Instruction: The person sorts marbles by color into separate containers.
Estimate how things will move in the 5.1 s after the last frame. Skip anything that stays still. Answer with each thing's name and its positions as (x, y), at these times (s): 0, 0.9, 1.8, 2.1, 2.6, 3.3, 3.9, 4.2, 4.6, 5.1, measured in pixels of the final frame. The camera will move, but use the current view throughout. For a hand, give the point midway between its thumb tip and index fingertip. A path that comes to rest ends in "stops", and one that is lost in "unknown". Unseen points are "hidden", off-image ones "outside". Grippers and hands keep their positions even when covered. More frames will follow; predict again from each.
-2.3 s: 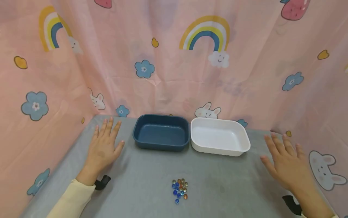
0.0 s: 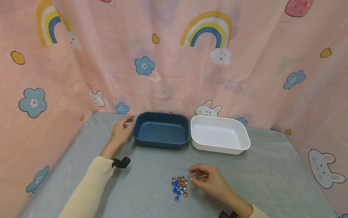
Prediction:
pale amber glass marble: (186, 182) (186, 182) (186, 182) (186, 182) (186, 182) (186, 176) (185, 155) (179, 147) (173, 140) (167, 131)
right hand: (194, 175) (192, 182) (191, 182) (191, 182) (191, 181) (191, 175) (189, 155) (183, 147) (177, 140) (171, 131)

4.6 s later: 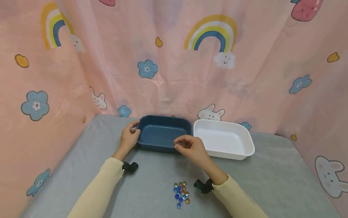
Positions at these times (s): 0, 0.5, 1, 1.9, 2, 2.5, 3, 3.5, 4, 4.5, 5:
pale amber glass marble: (176, 144) (169, 135) (164, 129) (164, 129) (164, 129) (165, 133) (165, 135) (165, 136) (165, 136) (160, 132) (160, 132)
right hand: (180, 144) (173, 135) (168, 128) (167, 129) (167, 129) (169, 133) (170, 135) (170, 135) (169, 133) (167, 127) (167, 126)

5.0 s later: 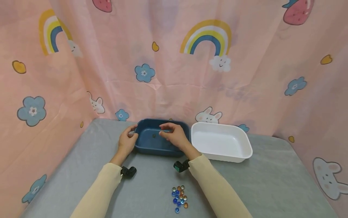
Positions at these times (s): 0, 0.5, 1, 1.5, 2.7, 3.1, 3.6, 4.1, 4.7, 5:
right hand: (165, 129) (169, 133) (174, 145) (180, 159) (186, 184) (186, 186) (187, 186) (187, 185) stops

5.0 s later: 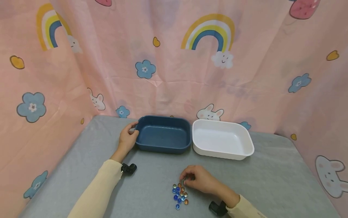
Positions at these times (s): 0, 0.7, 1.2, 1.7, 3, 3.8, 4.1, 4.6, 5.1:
clear greenish glass marble: (183, 182) (183, 170) (181, 161) (176, 151) (164, 130) (165, 132) (164, 135) stops
right hand: (188, 181) (187, 168) (185, 161) (180, 150) (168, 129) (169, 132) (169, 134) stops

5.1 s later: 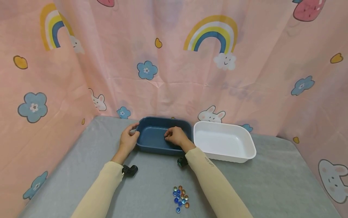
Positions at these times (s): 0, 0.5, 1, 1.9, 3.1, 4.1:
clear greenish glass marble: (166, 139) (172, 132) stops
right hand: (171, 138) (170, 132) (168, 127) (169, 134) (180, 174) (183, 187)

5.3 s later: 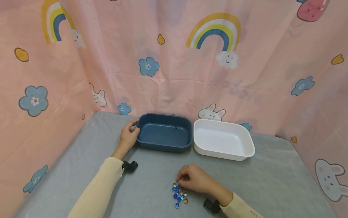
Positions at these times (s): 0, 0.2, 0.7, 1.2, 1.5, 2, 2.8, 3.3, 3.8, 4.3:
orange glass marble: (179, 183) (179, 181) (179, 173) (179, 166) (179, 160) (176, 150) (170, 138) (169, 134) (168, 137) (169, 139)
right hand: (184, 181) (184, 180) (183, 172) (184, 165) (183, 159) (180, 149) (174, 138) (173, 133) (172, 136) (173, 140)

